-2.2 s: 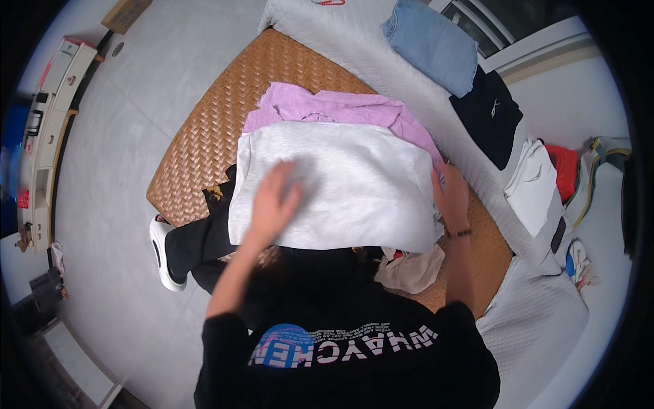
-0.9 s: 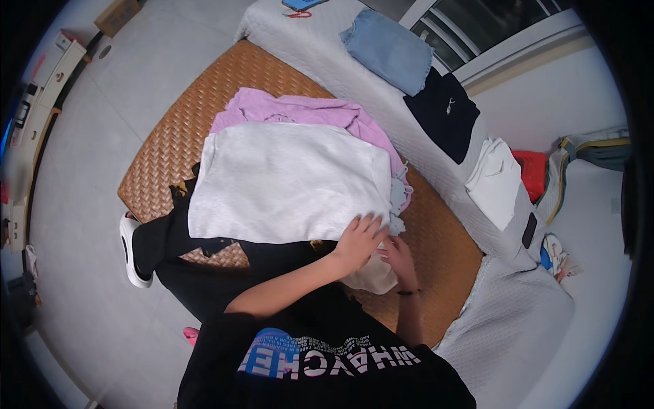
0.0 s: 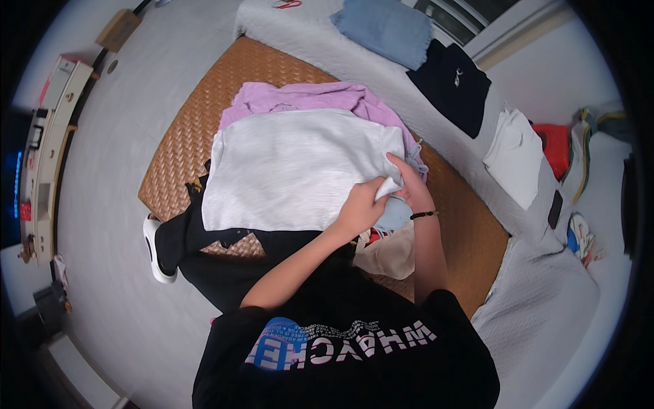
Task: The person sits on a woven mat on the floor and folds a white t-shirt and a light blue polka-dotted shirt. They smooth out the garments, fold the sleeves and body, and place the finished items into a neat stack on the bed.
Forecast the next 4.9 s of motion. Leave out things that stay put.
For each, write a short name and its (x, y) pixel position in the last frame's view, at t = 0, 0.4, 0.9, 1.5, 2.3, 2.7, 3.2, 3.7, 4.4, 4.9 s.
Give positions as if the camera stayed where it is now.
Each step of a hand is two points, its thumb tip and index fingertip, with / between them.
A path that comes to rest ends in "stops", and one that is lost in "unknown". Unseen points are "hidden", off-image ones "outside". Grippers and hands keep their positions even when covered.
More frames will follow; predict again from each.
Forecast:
white heathered t-shirt: (304, 170) (299, 168) (248, 169) (257, 172) (280, 222) (285, 158) (335, 185) (335, 183) (332, 191) (337, 190)
left hand: (388, 194)/(389, 186) (384, 188)/(384, 170) (217, 204)/(206, 192) (219, 210)/(211, 214) (235, 230)/(233, 224) (240, 151)/(243, 147) (293, 200)/(300, 193) (293, 192)/(305, 181) (278, 218)/(291, 211) (325, 178)/(335, 159)
right hand: (391, 155)/(383, 158) (398, 146)/(395, 134) (215, 148)/(227, 148) (296, 197)/(300, 193) (316, 215)/(318, 212) (323, 139)/(325, 126) (383, 197)/(367, 190) (383, 192)/(374, 180) (384, 214)/(376, 208) (364, 178)/(366, 158)

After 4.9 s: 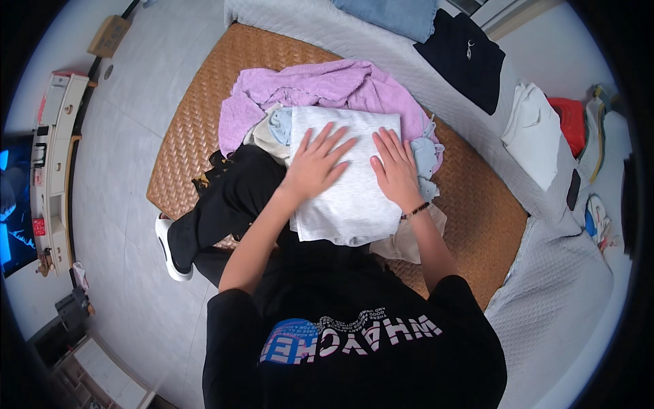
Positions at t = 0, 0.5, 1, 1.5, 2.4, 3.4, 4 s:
white heathered t-shirt: (347, 176) (345, 175) (344, 176) (343, 177) (341, 176) (352, 159) (348, 79)
left hand: (334, 164)/(344, 143) (312, 243)/(318, 227) (303, 231)/(309, 218) (279, 240)/(294, 226) (315, 147)/(292, 138) (318, 150)/(307, 135) (293, 105)/(285, 79)
right hand: (376, 161)/(376, 139) (381, 231)/(382, 214) (380, 232)/(387, 208) (387, 236)/(383, 229) (388, 149)/(394, 147) (389, 141)/(393, 121) (424, 107)/(420, 76)

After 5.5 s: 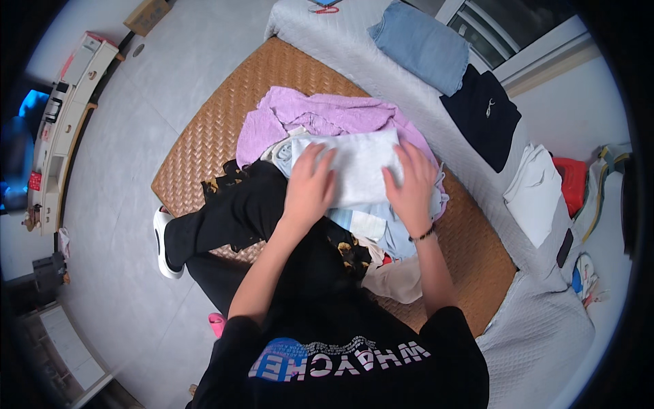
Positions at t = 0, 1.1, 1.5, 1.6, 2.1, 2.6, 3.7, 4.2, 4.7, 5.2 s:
white heathered t-shirt: (350, 169) (345, 171) (355, 155) (378, 146) (517, 245) (513, 253) (582, 202) (538, 175) (548, 180) (427, 236)
left hand: (334, 174)/(334, 149) (328, 207)/(349, 175) (336, 229)/(356, 192) (355, 234)/(367, 200) (314, 235)/(315, 219) (312, 236)/(310, 221) (316, 229)/(314, 221) (320, 226)/(316, 220) (330, 218)/(327, 212) (426, 215)/(433, 202)
right hand: (388, 169)/(395, 149) (375, 182)/(356, 178) (373, 180)/(373, 157) (397, 173)/(398, 149) (520, 267)/(524, 257) (517, 274)/(521, 265) (588, 219)/(590, 210) (550, 186)/(553, 189) (565, 194)/(562, 187) (466, 228)/(457, 201)

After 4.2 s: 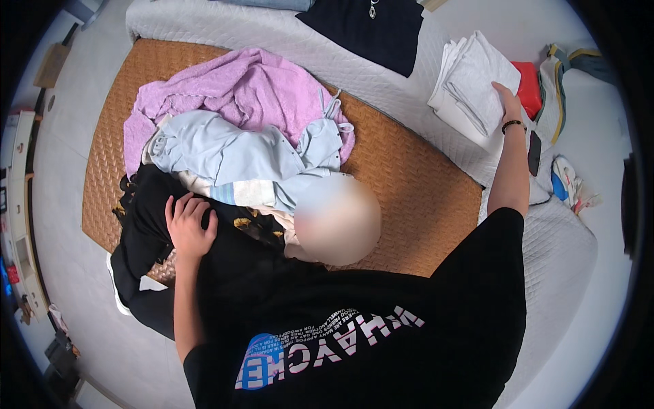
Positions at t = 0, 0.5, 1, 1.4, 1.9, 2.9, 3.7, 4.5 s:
white heathered t-shirt: (482, 82) (495, 82) (324, 182) (314, 185) (295, 196) (285, 198) (309, 221) (308, 234)
left hand: (216, 206)/(211, 201) (218, 194)/(215, 189) (293, 156)/(323, 137) (259, 167)/(298, 161) (244, 162)/(280, 154) (235, 163)/(270, 154) (192, 164)/(251, 154) (244, 183)/(252, 171)
right hand: (501, 91)/(506, 95) (522, 94)/(516, 89) (378, 158)/(362, 127) (383, 133)/(370, 121) (467, 96)/(484, 91) (466, 121)/(462, 91) (367, 240)/(345, 197) (385, 211)/(356, 209)

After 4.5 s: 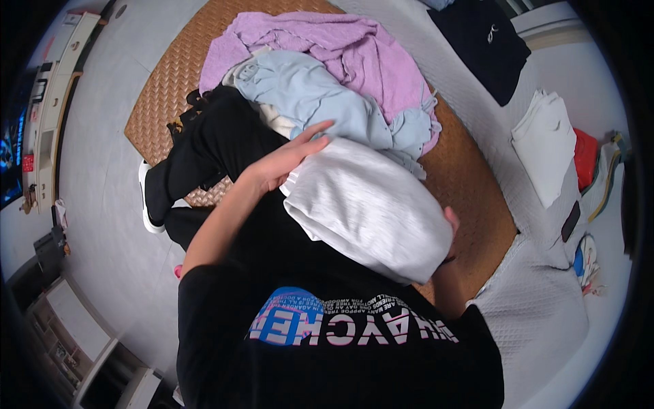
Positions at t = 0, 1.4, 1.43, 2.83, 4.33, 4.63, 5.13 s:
white heathered t-shirt: (368, 208) (597, 172) (597, 168) (553, 119) (550, 147) (550, 147) (559, 136)
left hand: (328, 139)/(330, 131) (385, 175)/(395, 145) (385, 174)/(395, 144) unknown
right hand: (442, 210)/(413, 199) (613, 194)/(615, 188) (613, 192)/(614, 186) (577, 162)/(578, 157) (368, 158)/(390, 133) (324, 126)/(347, 99) (524, 108)/(539, 108)

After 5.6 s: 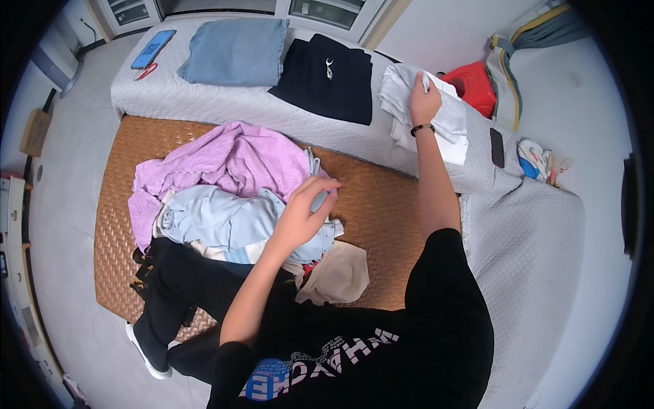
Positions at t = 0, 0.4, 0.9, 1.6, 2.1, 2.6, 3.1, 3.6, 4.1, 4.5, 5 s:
white heathered t-shirt: (421, 105) (426, 105) (423, 100) (420, 97) (416, 102) (412, 103) (409, 93) (430, 102) (467, 104) (503, 114) (467, 106)
left hand: (332, 197)/(337, 185) (362, 160)/(367, 148) (381, 97)/(370, 99) (388, 108)/(377, 117) (390, 115)/(377, 116) (391, 113)/(379, 114) (388, 113)/(377, 115) (387, 112)/(377, 115) (408, 97)/(398, 101) (480, 94)/(481, 89) (420, 103)/(394, 88)
right hand: (411, 77)/(416, 78) (382, 94)/(393, 81) (397, 103)/(398, 110) (397, 118)/(395, 105) (401, 83)/(384, 81) (390, 82)/(381, 77) (410, 59)/(413, 49) (412, 216)/(422, 210) (409, 217)/(418, 211) stops

